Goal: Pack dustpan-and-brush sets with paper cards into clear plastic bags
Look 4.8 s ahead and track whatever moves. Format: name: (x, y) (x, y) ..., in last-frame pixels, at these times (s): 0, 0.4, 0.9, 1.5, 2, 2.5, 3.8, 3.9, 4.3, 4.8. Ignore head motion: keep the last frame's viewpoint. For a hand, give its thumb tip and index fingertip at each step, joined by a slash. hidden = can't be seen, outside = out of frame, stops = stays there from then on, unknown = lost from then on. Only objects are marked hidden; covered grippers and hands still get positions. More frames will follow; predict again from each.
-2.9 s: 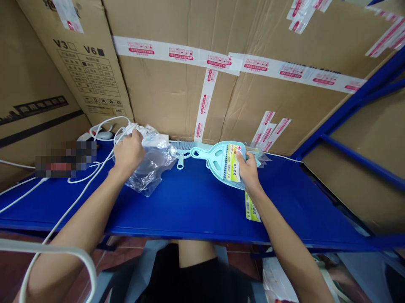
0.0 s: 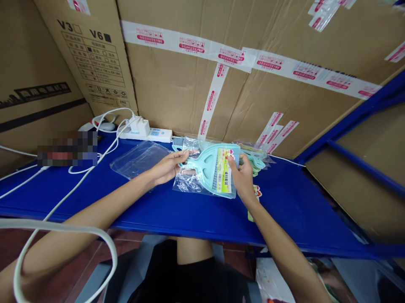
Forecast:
light blue dustpan-and-brush set with card: (213, 168) (213, 165) (210, 160) (208, 162) (258, 145) (259, 147) (250, 152) stops
clear plastic bag: (204, 170) (207, 167) (207, 162) (210, 165) (260, 146) (262, 150) (251, 151) stops
light blue dustpan: (214, 151) (214, 151) (214, 151) (214, 151) (214, 151) (214, 151) (214, 151) (214, 151) (214, 151) (208, 172)
left hand: (191, 154)/(199, 152) (188, 152)/(195, 151) (182, 146)/(189, 148) (182, 144)/(190, 148) (191, 148)/(205, 151) (192, 149)/(203, 157) (183, 142)/(187, 155) (180, 143)/(180, 152) (189, 166)/(186, 164) (174, 151)/(180, 146)
right hand: (229, 157)/(233, 159) (239, 152)/(233, 159) (237, 156)/(232, 158) (229, 158)/(228, 155) (271, 148)/(274, 138) (266, 137)/(262, 136) (258, 159)/(260, 154) (254, 155)/(260, 147) (210, 172)/(206, 166) (216, 166)/(213, 170)

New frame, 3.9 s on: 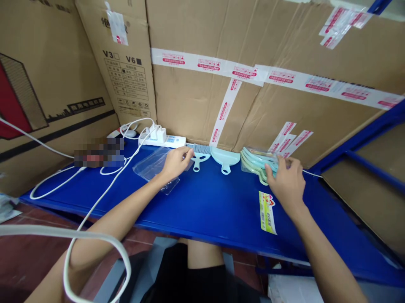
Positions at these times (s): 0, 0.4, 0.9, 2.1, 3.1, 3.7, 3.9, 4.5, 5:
light blue dustpan: (225, 158) (225, 158) (221, 179) (224, 189) (232, 179) (227, 188) (225, 189) (225, 189) (221, 184)
light blue hand brush: (199, 154) (199, 154) (200, 152) (226, 174) (258, 168) (225, 180) (223, 183) (223, 184) (221, 182)
left hand: (195, 151)/(194, 159) (201, 172)/(199, 170) (189, 157)/(194, 152) (208, 160)/(209, 163) (218, 194)/(214, 190) (209, 180)/(208, 168) (210, 181)/(208, 166) (212, 174)/(207, 170) (209, 172)/(203, 167)
right hand: (266, 164)/(273, 156) (222, 179)/(218, 173) (229, 174)/(226, 177) (217, 193)/(224, 160) (278, 161)/(244, 154) (224, 196)/(224, 165) (222, 202)/(218, 173) (220, 202)/(216, 174) (222, 199)/(218, 172)

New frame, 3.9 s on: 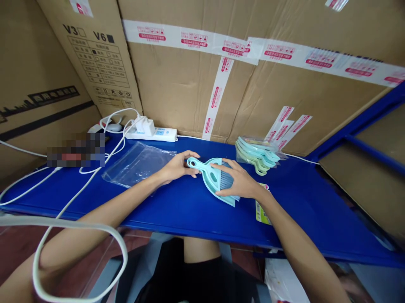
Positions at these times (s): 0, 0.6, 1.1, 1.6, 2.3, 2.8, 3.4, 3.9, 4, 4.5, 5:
light blue dustpan: (218, 182) (217, 182) (214, 177) (210, 158) (226, 163) (212, 183) (216, 190) (207, 184) (207, 184) (205, 186) (205, 186)
light blue hand brush: (216, 176) (215, 177) (213, 174) (209, 157) (225, 162) (211, 181) (214, 188) (207, 182) (207, 182) (205, 188) (205, 188)
yellow-green paper card: (263, 209) (263, 209) (263, 209) (263, 209) (263, 209) (263, 209) hidden hidden hidden (206, 175) (207, 176)
left hand: (202, 174)/(200, 158) (204, 167)/(199, 163) (200, 165)/(195, 159) (193, 155)/(187, 150) (192, 152)/(188, 147) (200, 174)/(206, 167) (204, 190)/(208, 184) (202, 170)/(196, 173) (201, 168)/(196, 173) (198, 162)/(197, 162) (198, 171)/(202, 168)
right hand: (216, 195)/(212, 166) (214, 195)/(209, 166) (215, 192)/(211, 165) (229, 164)/(235, 145) (241, 152)/(234, 154) (233, 164)/(234, 171) (253, 187)/(240, 175) (250, 183)/(242, 175) (249, 179)/(242, 173) (208, 181)/(204, 175) (221, 169)/(215, 172)

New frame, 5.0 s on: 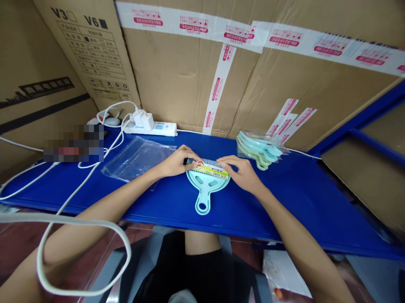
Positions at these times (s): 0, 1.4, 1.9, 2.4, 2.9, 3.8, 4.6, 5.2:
left hand: (199, 164)/(203, 162) (197, 167)/(200, 155) (193, 176)/(202, 156) (192, 177)/(201, 154) (193, 153)/(196, 149) (194, 144)/(195, 148) (195, 147)/(196, 147) (191, 150)/(196, 151)
right hand: (222, 163)/(217, 166) (224, 183)/(220, 158) (224, 182)/(220, 161) (225, 176)/(221, 160) (225, 171)/(222, 155) (226, 151)/(220, 155) (225, 153)/(231, 164) (226, 157)/(223, 161)

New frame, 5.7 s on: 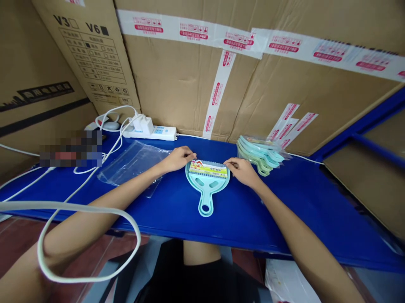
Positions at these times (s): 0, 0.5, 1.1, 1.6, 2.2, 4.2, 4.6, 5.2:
light blue dustpan: (208, 179) (208, 179) (208, 179) (208, 179) (207, 180) (226, 178) (236, 159) (235, 161)
light blue hand brush: (207, 182) (207, 182) (207, 182) (207, 182) (204, 182) (222, 179) (232, 159) (231, 161)
yellow-green paper card: (208, 169) (208, 169) (208, 169) (208, 169) (212, 173) (235, 176) (246, 161) (246, 163)
clear plastic bag: (133, 165) (133, 165) (133, 165) (133, 165) (133, 165) (175, 165) (167, 169) (180, 179)
left hand: (196, 154)/(196, 160) (196, 148)/(197, 158) (197, 150)/(199, 158) (191, 154)/(193, 154) (200, 163)/(201, 153) (181, 153)/(183, 151) (183, 162)/(191, 165) (188, 162)/(191, 167)
right hand: (227, 163)/(223, 166) (231, 163)/(222, 162) (233, 164)/(220, 162) (227, 164)/(222, 161) (223, 162)/(220, 169) (230, 159)/(230, 167) (251, 144)/(249, 151) (250, 145)/(248, 152)

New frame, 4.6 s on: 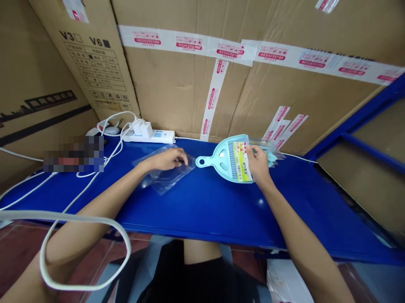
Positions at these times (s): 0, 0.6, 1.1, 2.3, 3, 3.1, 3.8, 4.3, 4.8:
light blue dustpan: (231, 160) (230, 162) (225, 179) (211, 172) (212, 158) (213, 157) (213, 158) (212, 157) hidden
light blue hand brush: (228, 160) (227, 162) (222, 181) (208, 172) (210, 157) (210, 157) (209, 157) (209, 156) hidden
yellow-green paper card: (241, 162) (241, 163) (234, 176) (225, 175) (223, 157) (223, 156) (221, 158) (219, 158) hidden
clear plastic bag: (166, 172) (178, 181) (184, 204) (200, 175) (203, 161) (203, 159) (207, 160) (213, 160) hidden
left hand: (181, 165)/(189, 167) (186, 164)/(189, 169) (208, 179)/(206, 184) (181, 130)/(179, 140) (191, 149)/(191, 153) (191, 148)/(190, 153) (190, 146)/(190, 152) (190, 145)/(192, 148) (196, 144)/(204, 153)
right hand: (245, 145)/(244, 152) (244, 147)/(243, 153) (230, 159)/(230, 165) (226, 156)/(225, 164) (229, 154)/(229, 141) (225, 160)/(223, 148) (233, 152)/(232, 152) (229, 153)/(236, 154) unknown

